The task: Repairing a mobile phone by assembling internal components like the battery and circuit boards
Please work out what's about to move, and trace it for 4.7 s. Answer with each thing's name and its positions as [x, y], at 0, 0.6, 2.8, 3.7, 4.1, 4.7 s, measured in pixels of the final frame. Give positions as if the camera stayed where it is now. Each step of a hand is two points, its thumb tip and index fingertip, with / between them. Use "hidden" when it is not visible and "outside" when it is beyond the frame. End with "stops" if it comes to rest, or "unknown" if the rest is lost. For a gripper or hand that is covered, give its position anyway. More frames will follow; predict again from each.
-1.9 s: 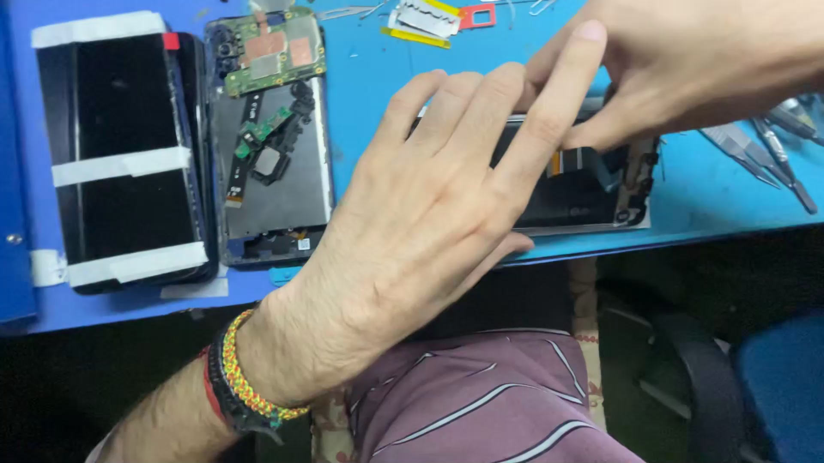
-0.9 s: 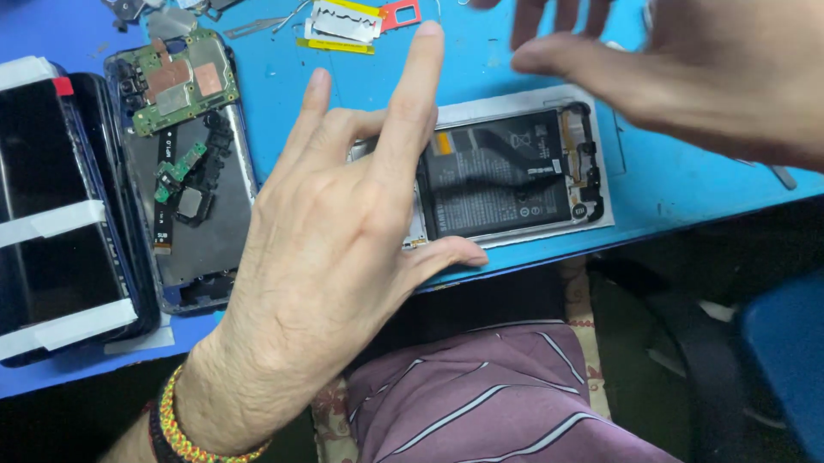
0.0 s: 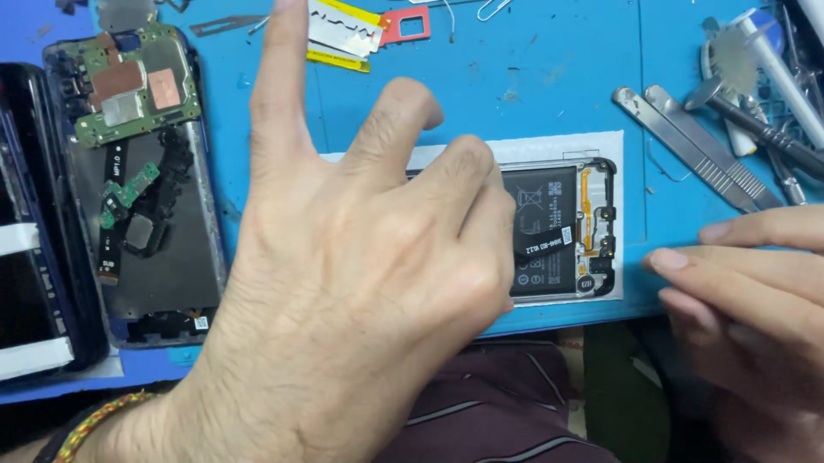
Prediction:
phone frame with battery on white backing: [530, 231] [521, 231] [408, 82] stops
small green circuit board: [127, 193] [127, 193] [127, 193] [81, 195] [432, 230] [489, 240]
left hand: [497, 260]/[447, 215] [502, 289]/[453, 176] outside [377, 409]/[414, 396] outside [508, 284]/[474, 184]
right hand: [674, 291]/[665, 255] [754, 200]/[760, 167] [712, 104]/[695, 78] [58, 184]/[54, 183] [457, 252]/[443, 248] [497, 280]/[505, 250]

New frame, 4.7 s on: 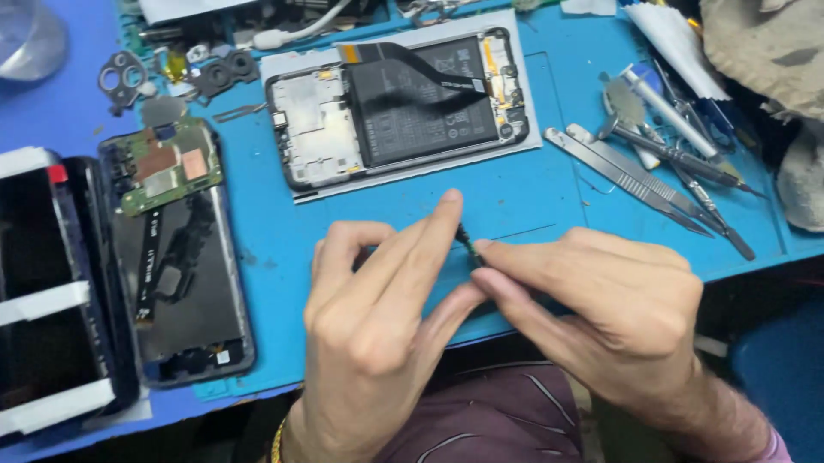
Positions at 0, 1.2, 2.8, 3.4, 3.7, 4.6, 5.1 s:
small green circuit board: [469, 246] [446, 276] [431, 303] [451, 285] [451, 279] [473, 279] [469, 279]
metal tweezers: [637, 175] [620, 148] hidden [596, 257] [581, 265] [561, 287] [553, 282]
left hand: [489, 276]/[450, 200] [501, 284]/[440, 233] [496, 291]/[430, 283] [463, 269]/[453, 280] [461, 261]/[449, 287] [463, 261]/[456, 281] [446, 259]/[455, 282]
right hand: [480, 277]/[482, 250] [654, 204]/[655, 168] [640, 209]/[604, 228] [567, 246]/[563, 255] [568, 265]/[559, 256] [535, 286]/[526, 275] [533, 294]/[554, 286]

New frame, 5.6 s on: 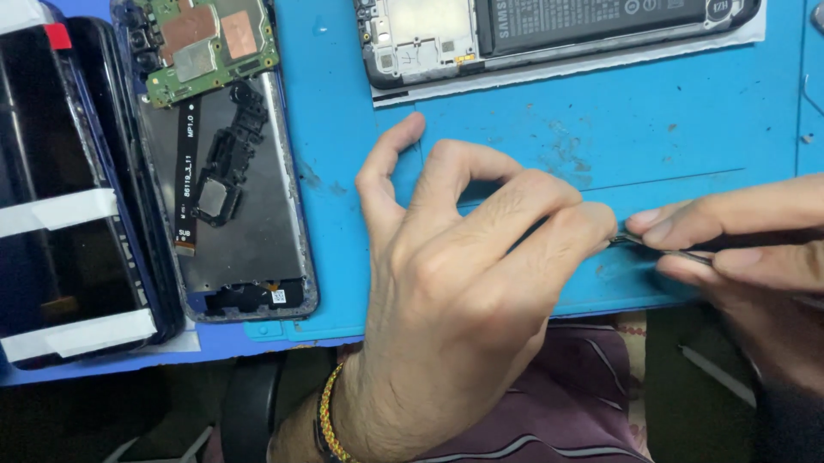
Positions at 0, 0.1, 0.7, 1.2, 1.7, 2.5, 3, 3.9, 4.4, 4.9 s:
small green circuit board: [618, 238] [618, 237] [620, 246] [627, 242] hidden hidden hidden [623, 247] [641, 210] [643, 248]
metal tweezers: [693, 255] [693, 255] [714, 260] [702, 260] [700, 264] [705, 251] [707, 251] [702, 258] [810, 240] outside
left hand: [565, 194]/[591, 235] [564, 201]/[595, 232] [614, 218]/[595, 243] [579, 193]/[585, 248] [576, 202]/[580, 265] [579, 199]/[583, 259] [578, 199]/[581, 259] [588, 224]/[599, 247] [636, 289]/[634, 271] [688, 270]/[666, 238]
right hand: [683, 261]/[716, 267] [687, 268]/[726, 261] [696, 256]/[694, 260] [683, 257]/[692, 258] [696, 275]/[731, 272] [676, 244]/[669, 241] [681, 249]/[675, 239] [674, 265]/[698, 259] [759, 243]/[782, 224] [719, 235]/[760, 231]

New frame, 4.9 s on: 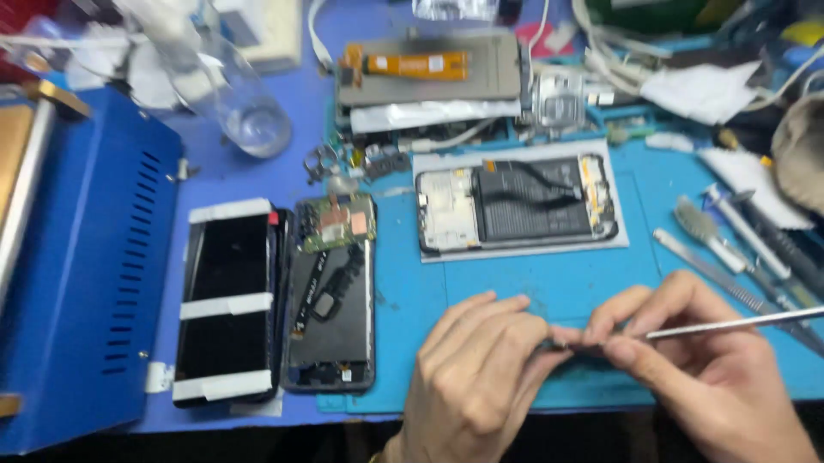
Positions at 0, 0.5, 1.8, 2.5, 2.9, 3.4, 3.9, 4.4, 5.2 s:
small green circuit board: [561, 345] [554, 328] [561, 336] [552, 338] stops
metal tweezers: [708, 328] [723, 336] [634, 359] [626, 363] [626, 364] [614, 355] [613, 355] [619, 354] [631, 355]
left hand: [564, 346]/[554, 331] [551, 336]/[542, 342] [524, 320]/[537, 333] [516, 320]/[517, 337] [517, 325]/[512, 344] [513, 327]/[510, 341] [513, 324]/[511, 341] [506, 323]/[510, 341] [506, 324]/[513, 339]
right hand: [614, 345]/[634, 342] [615, 343]/[635, 350] [646, 369]/[658, 358] [637, 402]/[638, 361] [634, 393]/[637, 362] [609, 357]/[614, 359] [611, 360]/[615, 354] [601, 352]/[598, 345] [629, 353]/[621, 353]

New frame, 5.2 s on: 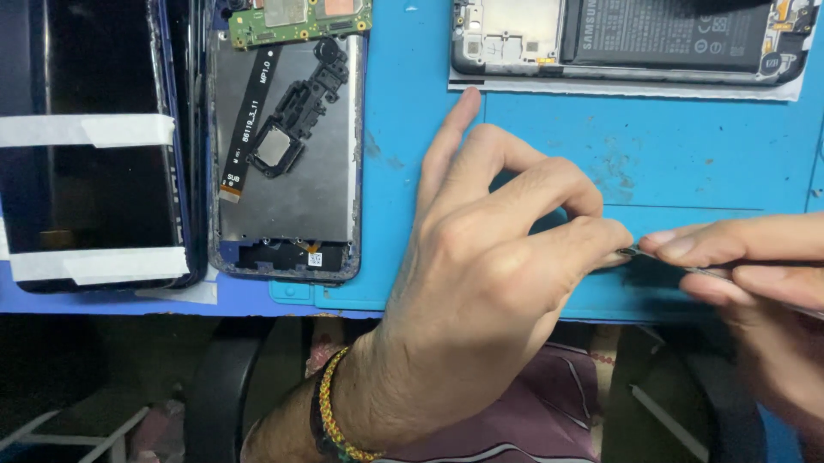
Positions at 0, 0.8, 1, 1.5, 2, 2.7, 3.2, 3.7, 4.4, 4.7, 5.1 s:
small green circuit board: [630, 251] [632, 263] [635, 262] [635, 262] [635, 267] [638, 274] [640, 270] hidden hidden hidden [642, 275]
metal tweezers: [711, 273] [696, 289] [703, 291] [705, 294] [714, 277] [708, 298] [718, 287] [704, 297] [713, 284] [719, 288] [715, 293]
left hand: [608, 224]/[612, 247] [600, 220]/[608, 264] [600, 222]/[614, 262] [606, 227]/[615, 261] [612, 235]/[620, 261] [623, 230]/[594, 270] [622, 244]/[626, 265] [618, 223]/[592, 268] [608, 230]/[594, 270] [617, 233]/[605, 272] [608, 229]/[597, 276]
right hand: [708, 271]/[695, 268] [668, 312]/[722, 293] [690, 289]/[703, 286] [694, 330]/[743, 299] [696, 277]/[682, 270] [694, 330]/[734, 299] [693, 278]/[676, 271] [705, 312]/[727, 297] [681, 271]/[684, 281] [690, 255]/[682, 277] [681, 269]/[674, 281]

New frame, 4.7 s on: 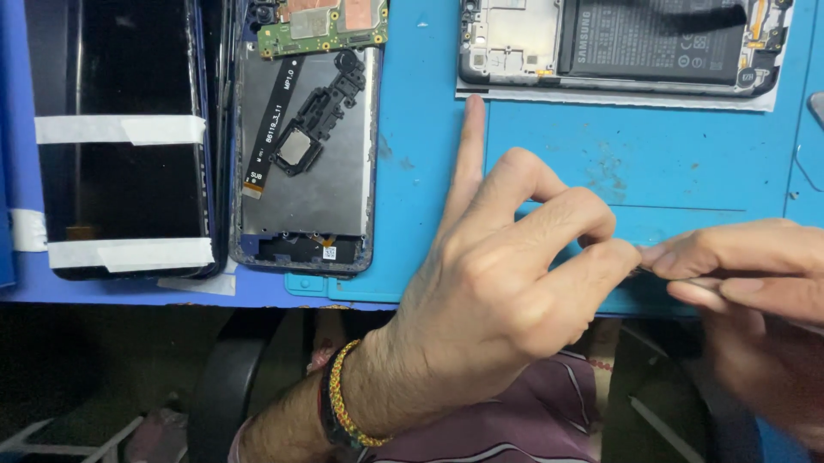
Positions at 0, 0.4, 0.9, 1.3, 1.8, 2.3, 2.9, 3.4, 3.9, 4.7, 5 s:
small green circuit board: hidden [636, 268] [634, 270] [631, 267] [634, 266] [633, 267] [638, 264] [631, 260] [657, 252] [673, 258] [691, 256]
metal tweezers: [708, 284] [705, 289] [707, 292] [696, 292] [702, 289] [705, 292] [715, 293] [694, 292] [768, 305] outside outside
left hand: [611, 222]/[601, 259] [603, 219]/[594, 263] [610, 221]/[602, 256] [614, 229]/[599, 258] [618, 233]/[611, 256] [623, 235]/[618, 257] [618, 234]/[623, 252] [617, 231]/[613, 250] [649, 245]/[617, 238] [677, 291]/[651, 252] [681, 303]/[660, 253]
right hand: [681, 253]/[674, 275] [672, 266]/[666, 278] [681, 261]/[670, 276] [666, 269]/[662, 274] [669, 273]/[660, 272] [689, 286]/[681, 284] [696, 281]/[682, 273] [662, 276]/[654, 274] [779, 307]/[735, 287] [734, 250]/[715, 278] [751, 229]/[778, 246]

